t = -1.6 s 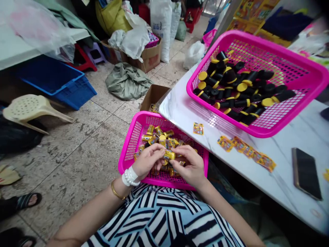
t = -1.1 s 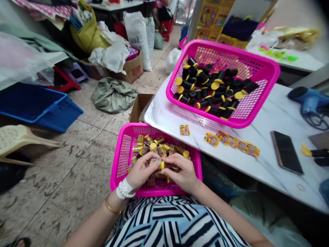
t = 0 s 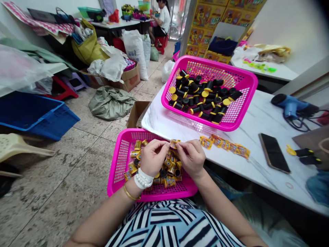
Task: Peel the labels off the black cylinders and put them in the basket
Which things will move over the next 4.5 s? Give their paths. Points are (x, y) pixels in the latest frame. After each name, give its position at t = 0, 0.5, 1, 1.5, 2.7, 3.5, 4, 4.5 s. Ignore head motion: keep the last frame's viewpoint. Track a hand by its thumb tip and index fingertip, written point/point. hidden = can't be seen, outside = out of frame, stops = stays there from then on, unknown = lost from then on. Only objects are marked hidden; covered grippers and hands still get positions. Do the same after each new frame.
yellow printed sleeve label: (174, 144) (166, 147) (156, 144) (153, 145) (169, 108) (172, 108) stops
left hand: (170, 144)/(172, 146) (166, 147)/(166, 149) (155, 145)/(155, 148) (149, 141)/(148, 148) (171, 106)/(168, 108) (169, 107)/(168, 108) (172, 105)/(170, 108) (166, 108)/(163, 108)
right hand: (179, 146)/(177, 146) (168, 149)/(166, 149) (161, 146)/(159, 140) (177, 96)/(183, 91) (181, 107)/(180, 102) unknown

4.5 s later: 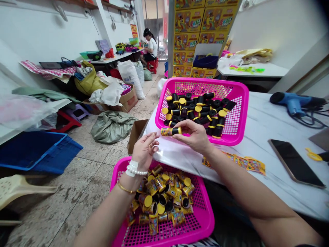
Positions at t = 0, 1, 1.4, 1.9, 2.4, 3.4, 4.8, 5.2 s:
yellow printed sleeve label: (167, 132) (158, 145) (159, 147) (159, 149) (161, 150) (159, 150) (142, 189) hidden
black cylinder with yellow cap: (175, 131) (160, 145) (161, 147) (161, 149) (162, 151) (160, 151) (143, 190) hidden
left hand: (159, 134)/(158, 132) (161, 146)/(160, 143) (165, 150)/(168, 143) (160, 145)/(161, 151) (158, 145)/(162, 151) (157, 143)/(160, 151) (150, 190)/(146, 181) (172, 181)/(169, 174)
right hand: (173, 137)/(175, 129) (165, 150)/(164, 145) (164, 147)/(165, 144) (165, 155)/(160, 144) (167, 155)/(165, 151) (163, 155)/(160, 150) (192, 185)/(188, 176) (212, 160)/(210, 161)

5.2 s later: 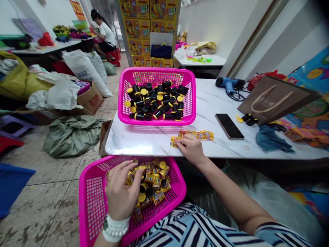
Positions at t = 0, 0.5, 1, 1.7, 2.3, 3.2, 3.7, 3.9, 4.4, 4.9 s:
yellow printed sleeve label: (175, 141) (174, 141) (154, 159) (147, 168) (136, 165) (126, 160) (122, 160) (123, 157) (120, 158) (122, 157)
black cylinder with yellow cap: hidden hidden hidden hidden hidden hidden (144, 114) (140, 128) (129, 143) (129, 150)
left hand: (141, 170)/(138, 164) (156, 158)/(156, 158) (155, 156)/(155, 160) (138, 170)/(144, 169) (136, 168)/(139, 167) (124, 161)/(124, 161) (121, 159)/(120, 161) (121, 159)/(120, 160) (120, 159)/(120, 158) (120, 156)/(121, 157)
right hand: (176, 141)/(175, 143) (176, 140)/(176, 143) (158, 157)/(158, 151) (152, 161)/(154, 170) (141, 168)/(140, 169) (155, 116)/(146, 118) (146, 120)/(143, 115) (140, 132)/(134, 128) (131, 147)/(124, 137) (132, 154)/(126, 147)

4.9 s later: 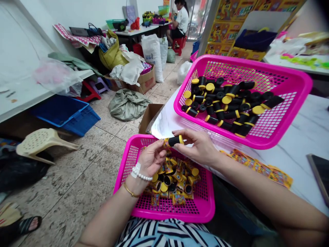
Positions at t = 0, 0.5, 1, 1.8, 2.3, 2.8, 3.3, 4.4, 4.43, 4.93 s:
yellow printed sleeve label: (167, 143) (167, 143) (161, 146) (167, 140) (171, 134) (173, 134) (173, 135) (174, 132) (173, 131) (172, 139)
black cylinder with yellow cap: (175, 141) (176, 142) (168, 147) (170, 141) (173, 135) (175, 134) (174, 136) (176, 132) (175, 132) (174, 141)
left hand: (164, 141)/(164, 142) (164, 143)/(164, 144) (170, 149)/(169, 144) (173, 140)/(173, 136) (177, 133)/(174, 130) (174, 137)/(175, 131) (173, 134)/(173, 130) (177, 135)/(178, 131) (176, 134)/(177, 130) (174, 139)/(174, 142)
right hand: (176, 145)/(173, 136) (177, 148)/(174, 140) (173, 151)/(166, 140) (175, 145)/(173, 139) (177, 139)/(177, 133) (177, 137)/(176, 135) (179, 142)/(177, 135) (177, 138)/(178, 134) (177, 138)/(178, 134) (177, 143)/(176, 139)

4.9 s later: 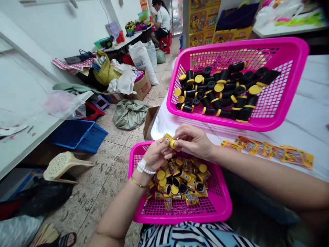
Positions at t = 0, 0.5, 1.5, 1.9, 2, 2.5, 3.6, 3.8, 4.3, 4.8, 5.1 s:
yellow printed sleeve label: (169, 141) (170, 144) (166, 177) hidden hidden hidden hidden hidden hidden hidden hidden
black cylinder with yellow cap: (171, 142) (172, 146) (167, 178) hidden hidden hidden hidden hidden hidden hidden hidden
yellow printed sleeve label: hidden hidden (229, 149) (229, 149) (232, 150) (207, 146) (184, 168) (184, 167) (180, 170) (178, 172) (171, 169)
left hand: (171, 141)/(172, 143) (168, 137)/(170, 145) (166, 173)/(166, 184) (170, 165)/(166, 157) (186, 169)/(184, 165) (195, 139)/(196, 145) (185, 168)/(183, 174) (174, 162)/(174, 171) (176, 172)/(180, 169) (176, 174)/(179, 171) (175, 172)/(175, 173)
right hand: (174, 144)/(173, 140) (175, 144)/(172, 142) (191, 183)/(187, 173) (234, 153)/(231, 155) (232, 153)/(229, 153) (211, 148)/(210, 150) (185, 169)/(187, 174) (188, 163)/(193, 173) (188, 165)/(191, 177) (187, 170)/(189, 180) (182, 171)/(181, 175)

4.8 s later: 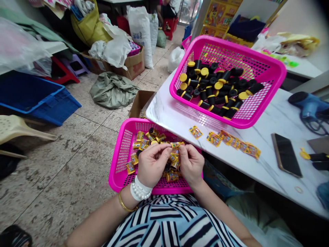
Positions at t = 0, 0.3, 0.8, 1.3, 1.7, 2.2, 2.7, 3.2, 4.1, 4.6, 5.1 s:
yellow printed sleeve label: (176, 146) (170, 143) (167, 146) (174, 131) (166, 131) (163, 130) (165, 132) (167, 136) (174, 144) stops
black cylinder with yellow cap: hidden hidden hidden (201, 115) (181, 124) (176, 128) (175, 133) (174, 138) (175, 146) (175, 144) (172, 145)
left hand: (171, 148)/(174, 147) (170, 148)/(170, 149) (166, 142)/(164, 147) (170, 131)/(167, 133) (163, 131)/(162, 132) (163, 131)/(162, 132) (164, 130)/(163, 135) (169, 138)/(169, 132) (178, 150)/(179, 142) (175, 147)/(173, 139) (175, 152)/(177, 138)
right hand: (181, 147)/(180, 157) (175, 148)/(174, 151) (223, 104)/(230, 108) (206, 113)/(203, 108) (181, 127)/(177, 118) (178, 132)/(182, 122) (173, 139)/(179, 130) (172, 146)/(176, 135) (180, 152)/(180, 145) (180, 151)/(181, 139) (177, 150)/(177, 141)

